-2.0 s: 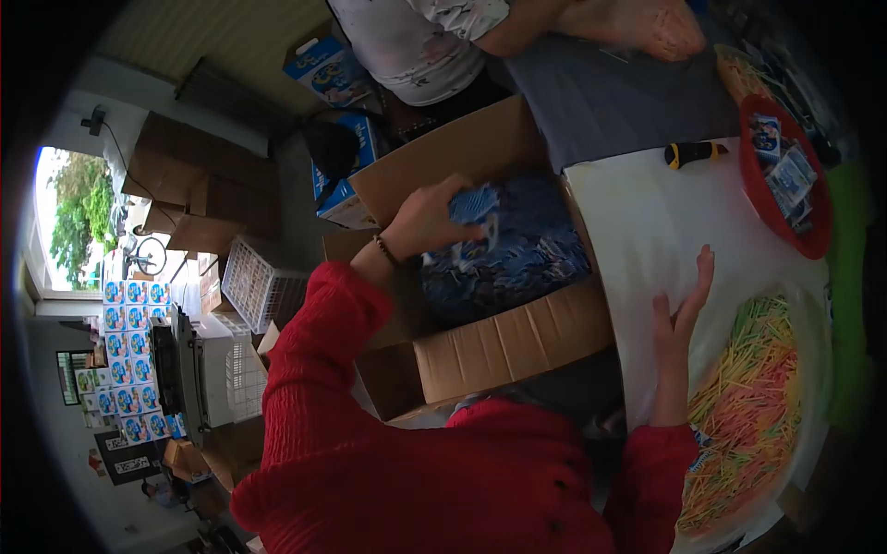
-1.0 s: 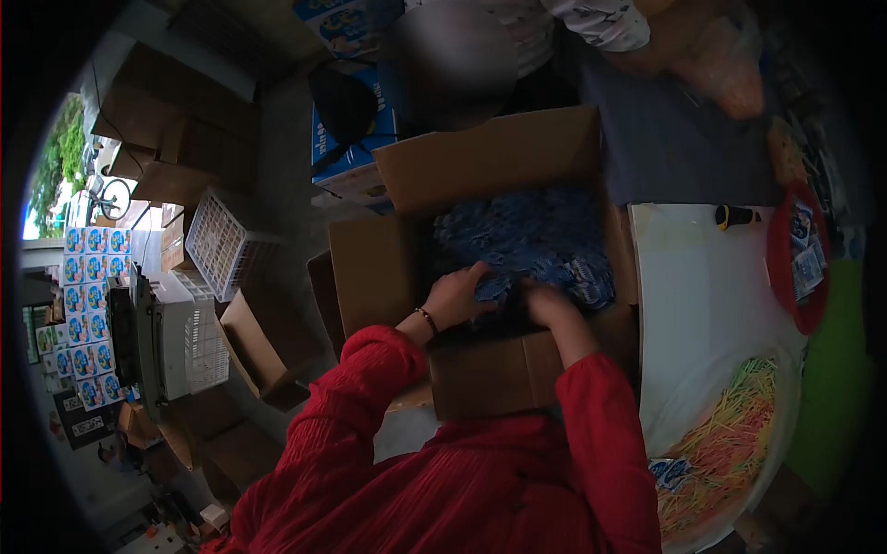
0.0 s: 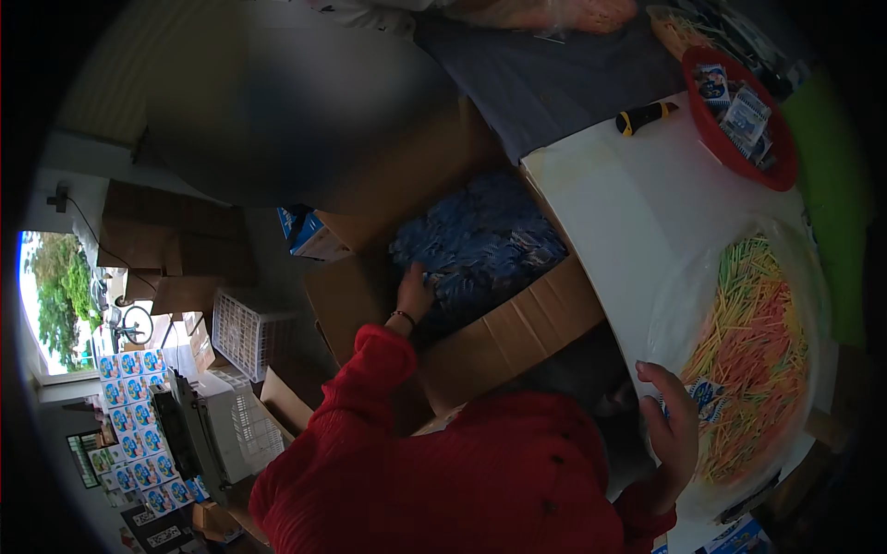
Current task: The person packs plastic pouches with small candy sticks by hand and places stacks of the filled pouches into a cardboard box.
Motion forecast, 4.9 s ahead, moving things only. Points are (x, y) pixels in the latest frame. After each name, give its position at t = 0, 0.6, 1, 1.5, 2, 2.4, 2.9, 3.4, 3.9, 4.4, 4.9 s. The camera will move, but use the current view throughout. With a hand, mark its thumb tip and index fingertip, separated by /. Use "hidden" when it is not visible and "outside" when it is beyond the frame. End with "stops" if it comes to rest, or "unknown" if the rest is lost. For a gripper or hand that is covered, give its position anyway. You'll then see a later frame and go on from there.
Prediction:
blue printed candy pouch: (705, 399) (705, 399) (711, 404) (740, 376) (723, 407) (724, 407) (728, 427) (728, 426) (727, 426) (733, 438) (732, 436)
small bunch of candy sticks: hidden hidden hidden hidden hidden hidden (730, 453) (737, 458) (732, 453) (758, 477) (755, 463)
left hand: (435, 281)/(428, 269) (506, 252)/(511, 248) (716, 403)/(724, 390) (742, 376)/(750, 376) (730, 411)/(735, 403) (728, 412)/(733, 407) (736, 420)/(735, 425) (734, 419)/(731, 424) (733, 416)/(729, 421) (727, 436)/(728, 436) (726, 437)/(731, 436)
right hand: (644, 401)/(645, 368) (628, 457)/(635, 433) (686, 439)/(684, 431) (719, 485)/(719, 473) (783, 412)/(781, 415) (778, 433)/(776, 434) (735, 444)/(742, 442) (739, 446)/(741, 443) (731, 446)/(735, 442) (762, 479)/(761, 473) (758, 467)/(755, 460)

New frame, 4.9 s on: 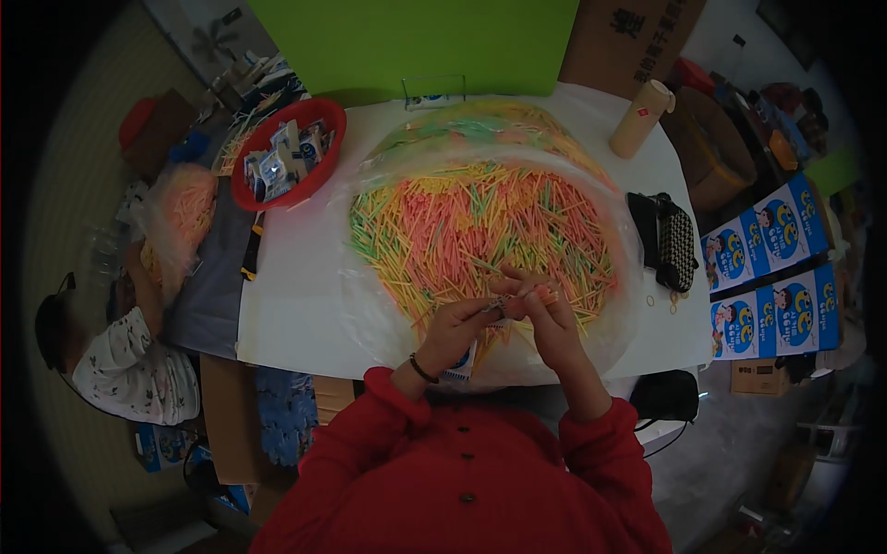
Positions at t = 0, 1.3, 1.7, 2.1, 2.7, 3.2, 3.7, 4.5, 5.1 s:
blue printed candy pouch: (489, 310) (483, 305) (326, 325) (314, 326) stops
blue printed candy pouch: (460, 360) (460, 360) (460, 360) (453, 344) (441, 313) (477, 317) (472, 314) (478, 306) (491, 287)
small bunch of candy sticks: hidden hidden hidden hidden (575, 281) (561, 263) (501, 290) (499, 287) hidden
left hand: (492, 315)/(502, 304) (485, 321)/(488, 287) (330, 317)/(318, 292) (443, 341)/(425, 333) (438, 307)/(442, 303) (476, 314)/(482, 311) (482, 320)/(486, 313) (480, 317)/(489, 307) (496, 298)/(503, 276)
right hand: (530, 292)/(519, 293) (494, 317)/(499, 302) (575, 223)/(588, 220) (569, 230)/(580, 224) (556, 266)/(552, 261) (562, 263)/(553, 258) (509, 287)/(498, 284) (510, 285)/(495, 281) (524, 296)/(527, 272)

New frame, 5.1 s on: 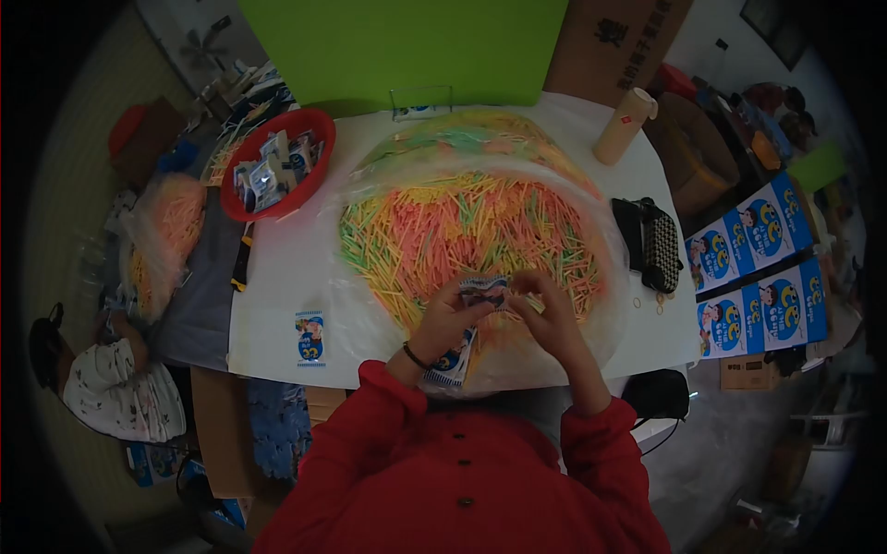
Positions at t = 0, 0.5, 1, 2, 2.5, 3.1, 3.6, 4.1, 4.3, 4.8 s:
blue printed candy pouch: (482, 294) (328, 336) (325, 348) stops
blue printed candy pouch: (450, 360) (450, 360) (450, 346) (441, 317) (466, 315) (463, 308) (451, 303) (456, 306) (452, 299) (477, 313)
small bunch of candy sticks: hidden hidden hidden (566, 289) (561, 288) (569, 284) (539, 296) (561, 294) (553, 294) (544, 288)
left hand: (487, 304)/(493, 282) (322, 321)/(319, 315) (449, 343)/(426, 331) (431, 311)/(432, 311) (459, 305)/(471, 303) (454, 301)/(467, 293) (441, 298)/(454, 291) (445, 300)/(459, 297) (440, 295)/(458, 294) (471, 325)/(479, 320)
right hand: (514, 301)/(517, 278) (582, 291)/(582, 284) (526, 313)/(540, 292) (557, 286)/(554, 279) (577, 263)/(567, 263) (560, 282)/(554, 281) (526, 312)/(535, 303) (548, 292)/(544, 280) (546, 298)/(543, 289) (555, 283)/(548, 280)

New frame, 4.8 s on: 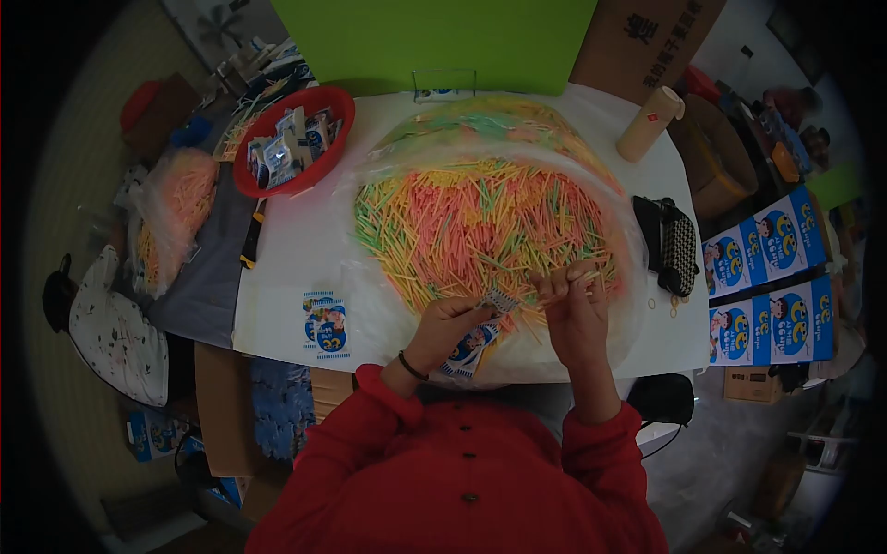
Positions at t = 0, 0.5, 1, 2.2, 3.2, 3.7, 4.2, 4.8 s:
blue printed candy pouch: (495, 303) (488, 304) (500, 301) (324, 313) stops
blue printed candy pouch: (471, 345) (471, 345) (471, 345) (471, 345) (468, 326) (448, 301) (458, 299) (472, 302)
small bunch of candy sticks: (565, 283) (515, 292) (529, 281) hidden hidden hidden hidden hidden
small bunch of candy sticks: hidden hidden hidden hidden (568, 297) (560, 298) (586, 281) (578, 287)
left hand: (486, 315)/(494, 310) (486, 313)/(495, 304) (489, 312)/(502, 305) (329, 306)/(313, 279) (455, 320)/(445, 313) (439, 296)/(450, 293) (445, 289)/(457, 286) (460, 289)/(475, 289)
right hand: (577, 278)/(570, 275) (528, 280)/(519, 281) (550, 267)/(537, 266) (567, 313)/(574, 291) (562, 300)/(562, 295) (568, 312)/(562, 297) (563, 292)/(567, 273) (571, 291)/(568, 283)

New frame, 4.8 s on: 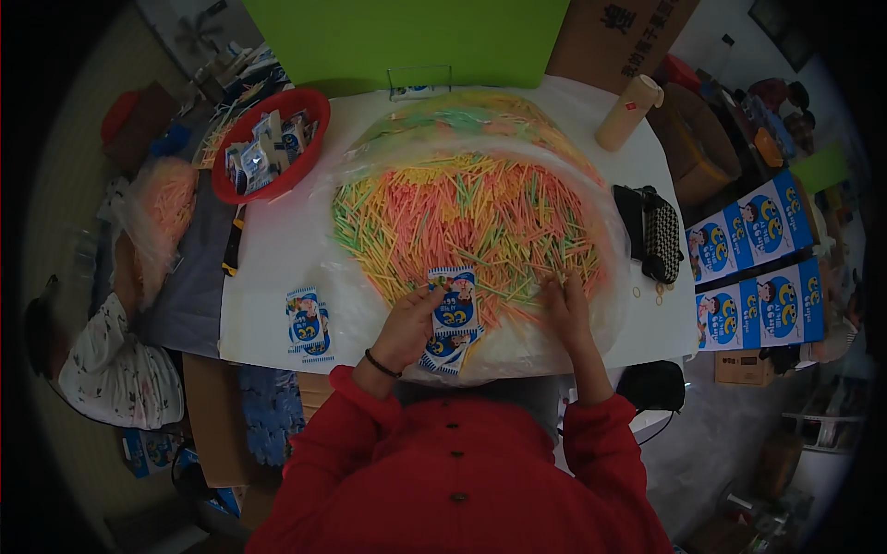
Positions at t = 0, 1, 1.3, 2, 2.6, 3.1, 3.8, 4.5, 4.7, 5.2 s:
blue printed candy pouch: (452, 299) (466, 306) (471, 302) (306, 320) (312, 325) stops
blue printed candy pouch: (449, 348) (449, 348) (449, 348) (449, 348) (440, 317) (418, 281) (433, 284) (451, 299) (470, 296) (467, 293)
small bunch of candy sticks: (560, 278) (496, 293) hidden hidden hidden hidden hidden hidden hidden hidden
small bunch of candy sticks: hidden hidden hidden hidden (549, 284) (564, 273) (582, 272) (559, 274) (519, 281) (485, 282)
left hand: (440, 287)/(456, 285) (472, 318)/(483, 299) (469, 312)/(473, 286) (389, 322)/(372, 298) (433, 319)/(421, 314) (408, 283)/(418, 278) (422, 283)/(430, 279) (446, 299)/(457, 293) (461, 307)/(470, 300) (461, 300)/(474, 288)
right hand: (553, 283)/(550, 276) (491, 295)/(480, 282) (548, 263)/(535, 249) (494, 311)/(471, 296) (530, 288)/(529, 275) (570, 247)/(558, 248) (569, 268)/(565, 261) (567, 264)/(552, 263) (542, 267)/(524, 263) (476, 297)/(475, 271)

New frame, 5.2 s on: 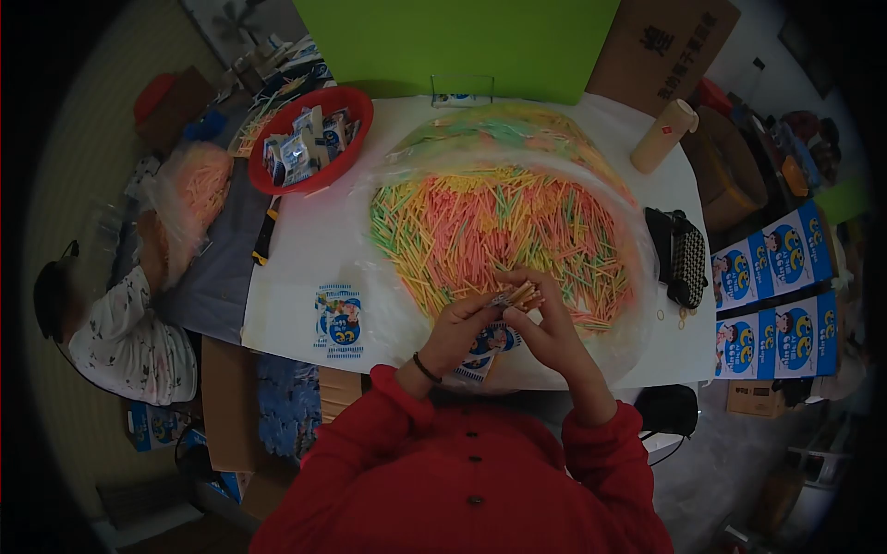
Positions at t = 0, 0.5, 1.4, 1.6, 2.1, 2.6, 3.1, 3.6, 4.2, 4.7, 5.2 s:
blue printed candy pouch: (502, 303) (486, 307) (344, 316) stops
blue printed candy pouch: (492, 339) (492, 339) (494, 333) (490, 324) (484, 317) (466, 303) (471, 293) (446, 274) (492, 298) (506, 299) (499, 298)
small bunch of candy sticks: hidden hidden hidden hidden hidden (577, 286) (594, 293) (596, 266) (578, 287) (538, 285) (552, 278)
left hand: (494, 310)/(508, 299) (490, 318)/(492, 289) (480, 336)/(467, 321) (478, 327)/(471, 315) (468, 313)/(461, 307) (459, 308)/(458, 296) (454, 292)/(453, 274) (444, 280)/(451, 267) (482, 303)/(490, 299) (495, 313)/(503, 304) (494, 314)/(503, 293)
right hand: (511, 307)/(513, 282) (517, 319)/(517, 307) (600, 325)/(600, 317) (600, 320)/(601, 314) (555, 293)/(582, 283) (565, 292)/(571, 285) (577, 277)/(580, 269) (599, 251)/(591, 257) (577, 285)/(571, 277) (536, 280)/(526, 276) (578, 264)/(553, 235)

